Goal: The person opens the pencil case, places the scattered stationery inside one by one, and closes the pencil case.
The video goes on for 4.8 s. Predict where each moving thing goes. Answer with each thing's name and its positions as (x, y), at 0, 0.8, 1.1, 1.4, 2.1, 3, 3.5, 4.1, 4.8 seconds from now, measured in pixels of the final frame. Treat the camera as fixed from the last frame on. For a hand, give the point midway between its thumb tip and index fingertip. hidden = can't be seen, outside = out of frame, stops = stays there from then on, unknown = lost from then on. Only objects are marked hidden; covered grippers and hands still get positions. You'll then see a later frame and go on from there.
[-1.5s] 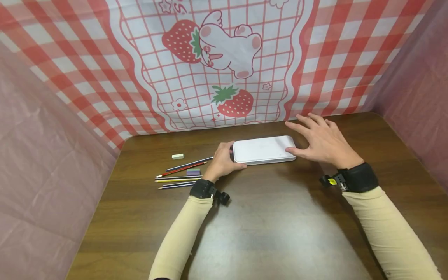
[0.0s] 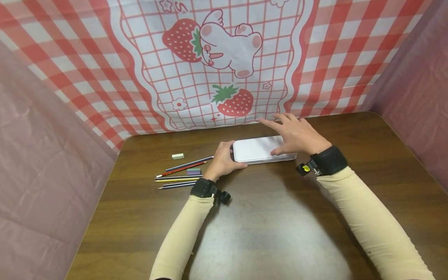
right hand: (270, 137) (265, 149) (263, 150) (263, 150) (262, 149) (262, 149) (263, 149) (264, 151) (267, 141)

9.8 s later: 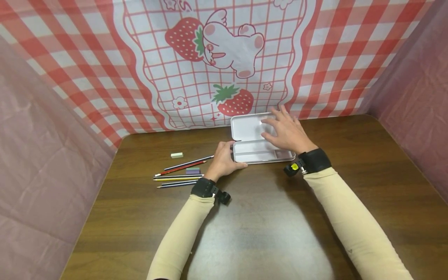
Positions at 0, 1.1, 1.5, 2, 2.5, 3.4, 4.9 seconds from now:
right hand: (266, 128) (288, 119) (292, 116) (290, 131) (291, 138) (291, 143) (292, 144)

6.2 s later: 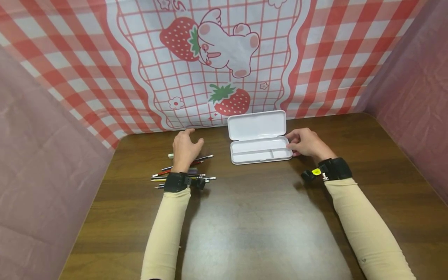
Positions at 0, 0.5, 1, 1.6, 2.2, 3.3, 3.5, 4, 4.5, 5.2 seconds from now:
small pale green eraser: (173, 156) (173, 156) (173, 156) (175, 155) (174, 155) (175, 154) (176, 153) (176, 143) (177, 139) (191, 140)
left hand: (203, 134) (188, 139) (177, 150) (181, 155) (181, 156) (180, 155) (180, 153) (180, 143) (181, 139) (194, 141)

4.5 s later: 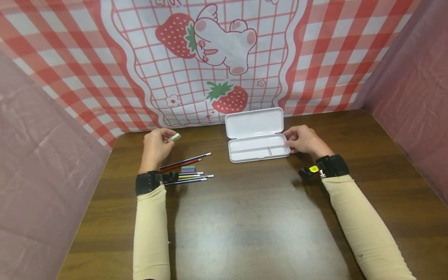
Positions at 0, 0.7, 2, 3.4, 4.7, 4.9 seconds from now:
small pale green eraser: (174, 138) (188, 138) (218, 142) (254, 145) (264, 153) (264, 153)
left hand: (178, 137) (192, 139) (221, 142) (258, 146) (267, 152) (267, 152)

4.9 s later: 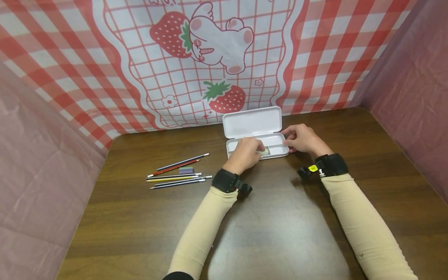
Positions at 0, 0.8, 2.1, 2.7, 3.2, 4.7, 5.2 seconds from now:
left hand: (265, 151) (265, 150) (259, 148) (236, 148) (218, 148) (176, 158) (175, 163)

